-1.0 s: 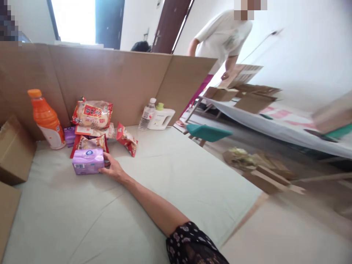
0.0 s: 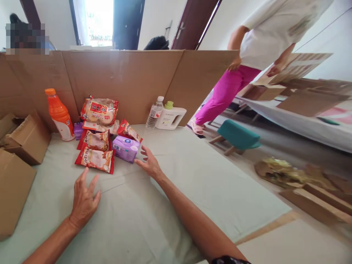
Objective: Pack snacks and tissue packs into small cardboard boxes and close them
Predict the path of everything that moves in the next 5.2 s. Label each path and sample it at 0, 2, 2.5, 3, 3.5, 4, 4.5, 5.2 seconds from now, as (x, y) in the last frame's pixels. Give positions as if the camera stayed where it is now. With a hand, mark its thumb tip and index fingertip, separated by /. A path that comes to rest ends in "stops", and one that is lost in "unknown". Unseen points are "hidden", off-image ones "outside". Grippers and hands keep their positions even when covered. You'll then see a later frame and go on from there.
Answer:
purple tissue pack: (126, 149) (126, 149) (119, 142) (170, 188) (184, 156) (80, 202) (86, 221) (89, 217)
small cardboard box: (13, 191) (91, 223) (91, 221) (92, 219) (100, 213) (95, 246) (87, 245) (78, 236)
left hand: (97, 187)/(98, 173) (69, 250)/(43, 205) unknown
right hand: (134, 160)/(139, 146) (122, 185)/(121, 192) (125, 148)/(119, 131) (169, 191)/(165, 170) (187, 178)/(176, 142) (85, 227)/(89, 169) (99, 238)/(90, 209) (99, 225)/(93, 201)

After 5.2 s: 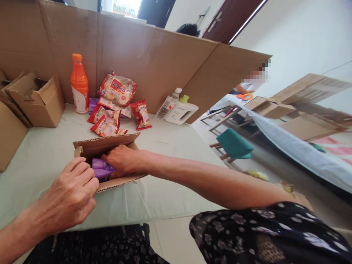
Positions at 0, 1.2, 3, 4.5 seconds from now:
small red snack bag: (107, 129) (107, 129) (107, 129) (76, 100)
small cardboard box: (109, 165) (104, 164) (202, 126) (202, 126)
small cardboard box: (39, 101) (39, 101) (39, 101) (81, 164)
left hand: (92, 189)/(92, 193) (85, 173)/(94, 156) (65, 121)/(54, 105) (54, 182)/(55, 191)
right hand: (111, 175)/(105, 159) (126, 185)/(112, 155) (153, 169)/(151, 165) (91, 128)/(93, 128)

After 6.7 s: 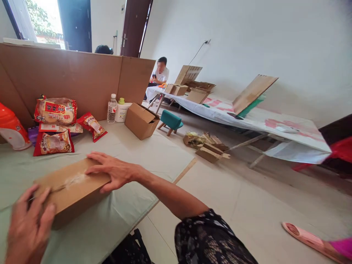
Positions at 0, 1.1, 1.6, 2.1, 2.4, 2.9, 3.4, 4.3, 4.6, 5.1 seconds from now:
small red snack bag: (92, 127) (92, 127) (92, 127) (92, 127) (92, 127) (94, 132) (103, 122) (24, 173) (32, 185) (31, 184)
small cardboard box: (73, 189) (168, 144) stops
small cardboard box: outside outside outside outside (55, 187) (48, 189) (50, 185) (37, 193) (41, 189) (39, 185)
left hand: (49, 208)/(50, 188) (161, 167)/(159, 160) outside outside (11, 232)/(26, 219) (4, 228)/(19, 207) (3, 224)/(11, 213) (3, 224)/(7, 218) (7, 223)/(9, 216) (8, 219)/outside
right hand: (100, 195)/(86, 174) (178, 143)/(188, 131) unknown

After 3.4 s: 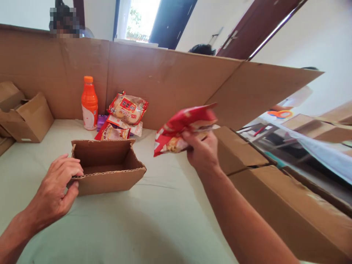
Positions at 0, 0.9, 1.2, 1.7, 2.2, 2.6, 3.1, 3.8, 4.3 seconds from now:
small red snack bag: (184, 130) (93, 146) (93, 158) (99, 161) hidden hidden hidden hidden hidden
small cardboard box: (106, 167) (87, 173) (93, 171) (97, 165) (102, 165) (103, 163) (109, 165) (225, 141) (209, 155)
left hand: (75, 181)/(82, 177) (73, 180)/(78, 178) (75, 181)/(79, 178) (77, 178)/(76, 168) (78, 167)/(76, 148) (81, 158)/(85, 150) unknown
right hand: (178, 134)/(181, 128) (107, 154)/(106, 144) (103, 162)/(99, 155) (132, 161)/(128, 144) (118, 159)/(119, 131) (121, 160)/(118, 149) (131, 164)/(126, 153) (225, 152)/(233, 150) (176, 187)/(176, 178)

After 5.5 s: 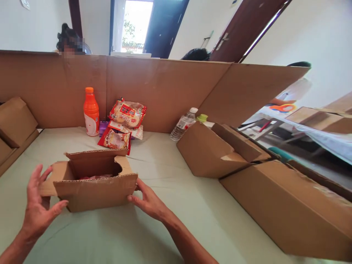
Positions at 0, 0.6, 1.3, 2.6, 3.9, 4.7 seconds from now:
small red snack bag: (115, 140) (114, 140) (144, 116) (97, 180) hidden hidden
small cardboard box: (95, 182) (98, 185) hidden (100, 182) (105, 175) (270, 196)
left hand: (68, 198)/(39, 168) (85, 204)/(79, 187) unknown
right hand: (127, 198)/(122, 177) (119, 137)/(117, 134) (149, 134)/(158, 139) (117, 213)/(103, 178) (132, 194)/(128, 169) (297, 217)/(342, 215)

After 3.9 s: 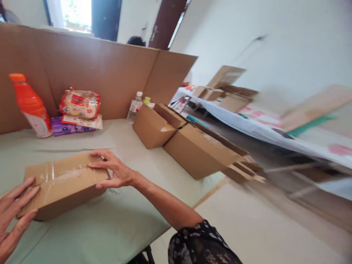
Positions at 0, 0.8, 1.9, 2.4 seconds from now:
small cardboard box: (66, 183) (186, 153) (174, 157) (174, 157)
left hand: (35, 210)/(42, 187) (185, 176)/(178, 155) unknown
right hand: (97, 192)/(90, 168) (200, 162)/(215, 152) (175, 190)/(175, 193) (157, 188)/(158, 181)

